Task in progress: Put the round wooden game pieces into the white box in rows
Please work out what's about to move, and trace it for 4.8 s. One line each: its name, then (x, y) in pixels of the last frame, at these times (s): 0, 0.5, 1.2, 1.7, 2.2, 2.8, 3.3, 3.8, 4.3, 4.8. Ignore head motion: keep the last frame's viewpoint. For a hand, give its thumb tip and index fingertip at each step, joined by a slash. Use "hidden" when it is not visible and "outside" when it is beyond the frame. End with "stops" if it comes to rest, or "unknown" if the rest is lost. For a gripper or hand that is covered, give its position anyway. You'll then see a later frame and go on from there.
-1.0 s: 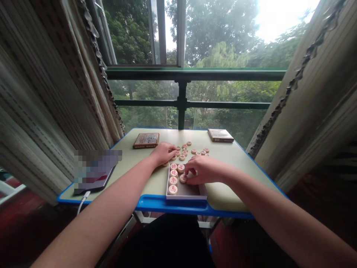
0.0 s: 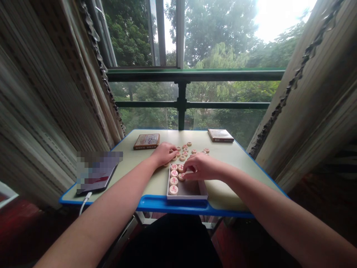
round wooden piece with red character: hidden hidden (202, 151) (182, 174) stops
round wooden piece with red character: hidden hidden hidden hidden hidden hidden hidden hidden (177, 154) (184, 149)
left hand: (178, 152)/(177, 152) (179, 155)/(179, 155) (173, 152)/(177, 153) (175, 151)/(178, 153) (175, 151)/(178, 151) (172, 152)/(180, 151) (173, 151)/(179, 152) (176, 153)/(179, 153) (180, 154)/(178, 153) (186, 150)/(185, 148)
right hand: (185, 174)/(185, 173) (204, 152)/(203, 149) (201, 150)/(202, 149) (186, 176)/(180, 174) (184, 178)/(179, 176) (183, 177)/(182, 175) (184, 179)/(182, 174) (188, 176)/(185, 171) (194, 159)/(191, 158) (186, 155)/(184, 148)

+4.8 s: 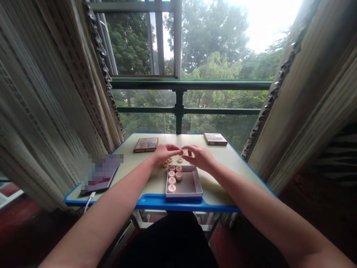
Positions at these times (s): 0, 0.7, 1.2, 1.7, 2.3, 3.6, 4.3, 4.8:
round wooden piece with red character: (182, 153) (183, 188) (180, 185) (179, 184) (179, 185) (180, 184) (180, 184) hidden
round wooden piece with red character: hidden hidden hidden hidden hidden (182, 154) (184, 180) (180, 183)
left hand: (183, 153)/(182, 151) (175, 153)/(173, 157) (174, 153)/(172, 157) (174, 153)/(172, 157) (174, 153)/(171, 157) (176, 153)/(177, 154) (169, 158)/(170, 157) (158, 163)/(165, 157)
right hand: (183, 157)/(182, 151) (187, 189)/(186, 184) (184, 187)/(188, 182) (181, 187)/(187, 183) (184, 187)/(179, 185) (183, 158)/(181, 157) (181, 186)/(183, 182) (177, 190)/(180, 186)

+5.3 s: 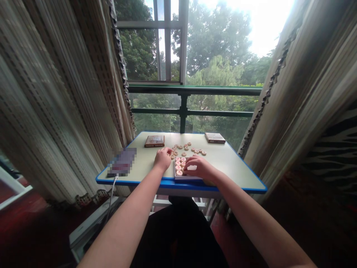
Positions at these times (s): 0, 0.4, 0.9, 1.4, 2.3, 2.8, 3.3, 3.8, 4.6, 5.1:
round wooden piece with red character: hidden hidden (194, 147) (194, 147) (192, 175) (190, 173) (189, 175) (189, 175) (185, 176) (185, 176)
right hand: (183, 172)/(184, 171) (184, 173)/(185, 171) (194, 148)/(193, 146) (193, 147)/(192, 146) (194, 174)/(193, 173) (196, 173)/(192, 170) (193, 176)/(191, 173) (192, 175)/(191, 173) (189, 175)/(191, 174) (193, 157)/(189, 155)

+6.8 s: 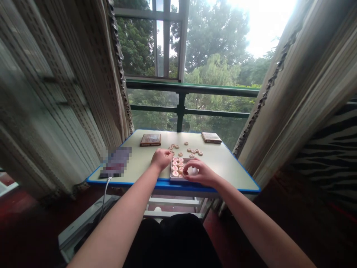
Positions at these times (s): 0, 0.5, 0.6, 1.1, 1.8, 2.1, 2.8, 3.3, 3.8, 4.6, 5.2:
left hand: (171, 154)/(172, 157) (169, 155)/(171, 156) (169, 154)/(171, 156) (168, 153)/(169, 156) (166, 153)/(169, 150) (168, 152)/(169, 150) (175, 146)/(177, 147) (170, 144)/(174, 143) (173, 145)/(175, 144) (172, 146)/(175, 146) (170, 147)/(175, 147)
right hand: (184, 176)/(184, 172) (180, 177)/(180, 173) (180, 177)/(180, 173) (186, 166)/(184, 167) (196, 152)/(191, 150) (198, 151)/(195, 147) (191, 154)/(189, 151) (191, 150)/(187, 149) (190, 150)/(187, 149) (189, 153)/(187, 153) (189, 153)/(187, 152)

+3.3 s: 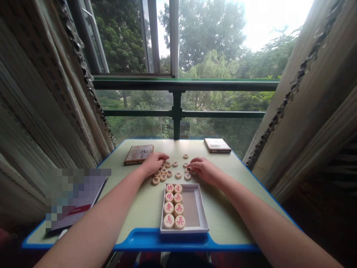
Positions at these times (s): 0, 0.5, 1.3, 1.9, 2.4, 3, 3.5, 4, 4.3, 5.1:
left hand: (163, 161)/(170, 158) (168, 161)/(171, 159) (166, 162)/(171, 162) (164, 164)/(170, 163) (163, 160)/(167, 159) (155, 161)/(166, 153) (158, 186)/(161, 163) (165, 176)/(169, 164) (170, 172)/(171, 168) (169, 170)/(170, 167)
right hand: (192, 167)/(186, 167) (191, 168)/(187, 166) (189, 173)/(186, 172) (189, 174)/(187, 171) (201, 166)/(197, 160) (198, 170)/(189, 165) (195, 171)/(187, 169) (195, 171)/(191, 170) (195, 181)/(193, 178) (187, 189)/(190, 190)

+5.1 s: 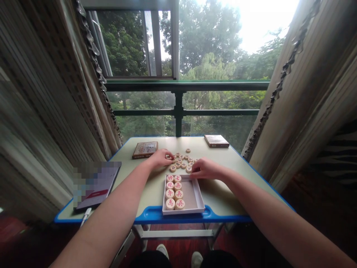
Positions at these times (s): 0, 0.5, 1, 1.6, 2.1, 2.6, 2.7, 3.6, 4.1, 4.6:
round wooden piece with dark character: (189, 169) (189, 169) (189, 169) (189, 169) (188, 168) (191, 179) stops
left hand: (174, 162)/(174, 159) (175, 157)/(173, 158) (172, 148)/(170, 148) (173, 152)/(173, 149) (177, 155)/(176, 152) (180, 157)/(180, 155) stops
right hand: (191, 176)/(194, 177) (195, 157)/(191, 155) (195, 157)/(187, 157) (188, 164)/(182, 165) (185, 166)/(185, 164) (190, 183)/(189, 180) (189, 183)/(189, 180) (193, 183)/(193, 180) stops

